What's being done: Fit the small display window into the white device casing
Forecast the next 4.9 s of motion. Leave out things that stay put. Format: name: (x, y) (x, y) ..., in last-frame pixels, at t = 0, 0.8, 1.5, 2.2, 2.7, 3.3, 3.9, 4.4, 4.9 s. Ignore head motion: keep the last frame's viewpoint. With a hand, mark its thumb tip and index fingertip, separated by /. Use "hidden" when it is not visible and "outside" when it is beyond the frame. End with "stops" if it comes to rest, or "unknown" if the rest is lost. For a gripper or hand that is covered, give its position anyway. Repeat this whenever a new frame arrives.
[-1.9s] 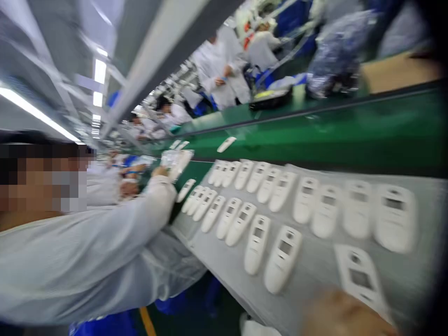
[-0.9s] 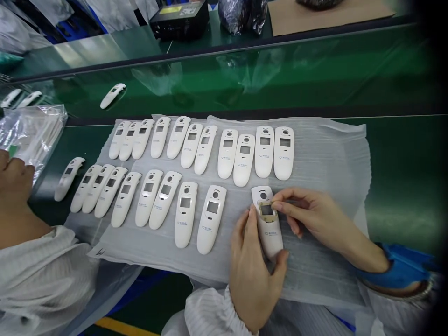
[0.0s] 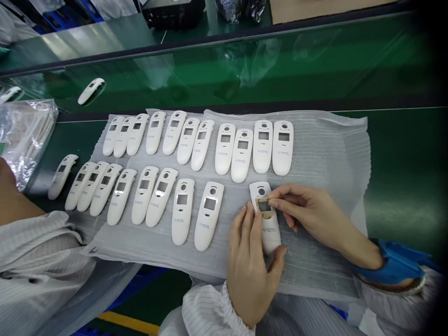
left hand: (275, 244)/(262, 210) (275, 244)/(266, 213) (275, 240)/(263, 205) (276, 239)/(262, 205) (276, 240)/(267, 207) (278, 242)/(272, 210) (276, 242)/(271, 211) (282, 248)/(273, 215) (285, 238)/(278, 206)
right hand: (269, 199)/(268, 203) (268, 199)/(269, 202) (267, 197)/(269, 202) (271, 198)/(269, 198) (269, 199)/(269, 200) (272, 206)/(272, 207) (275, 196)/(272, 193) (268, 195)/(272, 199) (265, 198)/(269, 199)

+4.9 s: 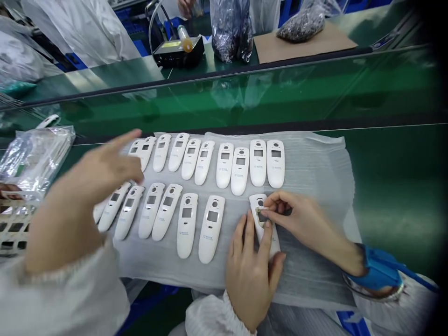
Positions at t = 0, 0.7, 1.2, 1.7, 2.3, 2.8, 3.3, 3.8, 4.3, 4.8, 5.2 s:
left hand: (285, 248)/(275, 216) (278, 253)/(270, 222) (277, 252)/(271, 222) (277, 253)/(270, 221) (278, 254)/(271, 222) (278, 253)/(271, 222) (278, 252)/(272, 222) (278, 253)/(271, 222) (279, 253)/(271, 221) (280, 254)/(261, 222) (282, 254)/(261, 218)
right hand: (263, 210)/(267, 211) (267, 216)/(269, 218) (259, 213)/(263, 200) (262, 215)/(266, 201) (269, 207)/(265, 195) (267, 205)/(270, 201) (266, 204)/(270, 201) (268, 205)/(271, 199) (268, 207)/(272, 203) (266, 208)/(271, 204) (262, 211)/(263, 212)

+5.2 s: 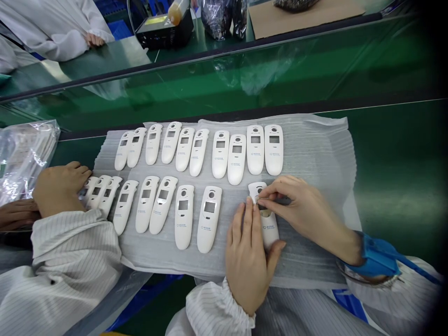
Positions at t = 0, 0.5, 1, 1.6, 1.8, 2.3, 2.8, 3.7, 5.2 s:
small yellowish display window frame: (263, 206) (263, 206) (263, 206) (263, 206) (266, 205) (268, 206) (277, 198) (267, 216) (266, 204)
left hand: (281, 240)/(258, 206) (279, 240)/(257, 206) (279, 239)/(258, 207) (279, 240)/(258, 207) (276, 238)/(258, 206) (273, 236)/(257, 205) (272, 236)/(257, 205) (263, 223)/(273, 217) (264, 234)/(270, 219)
right hand: (260, 199)/(261, 200) (261, 202)/(261, 202) (261, 208)/(259, 208) (261, 210)/(261, 213) (262, 208)/(261, 197) (265, 209)/(265, 193) (276, 191)/(275, 178) (282, 219)/(282, 221) (273, 204)/(281, 221)

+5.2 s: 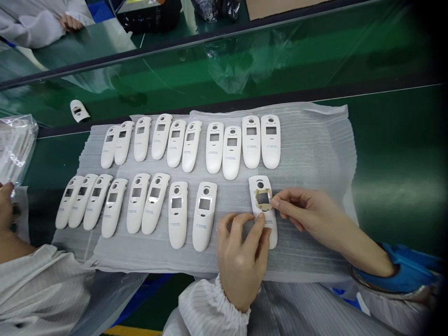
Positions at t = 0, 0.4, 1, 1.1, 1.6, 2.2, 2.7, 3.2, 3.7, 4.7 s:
right hand: (271, 199)/(279, 216) (269, 199)/(275, 214) (269, 202)/(271, 211) (269, 201)/(272, 212) (274, 197)/(276, 209) (271, 199)/(275, 213) (270, 201)/(272, 213) (271, 202)/(274, 214) (274, 203)/(274, 208) (270, 194)/(275, 198)

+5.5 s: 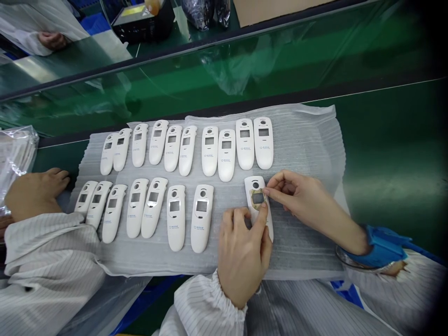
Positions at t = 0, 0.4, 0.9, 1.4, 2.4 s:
left hand: (261, 229)/(268, 203) (259, 219)/(260, 193) (259, 217)/(253, 191) (260, 231)/(261, 209) (227, 214)/(213, 188)
right hand: (263, 188)/(269, 192) (262, 188)/(268, 191) (272, 202)/(261, 191) (266, 207)/(256, 201) (257, 210)/(258, 202)

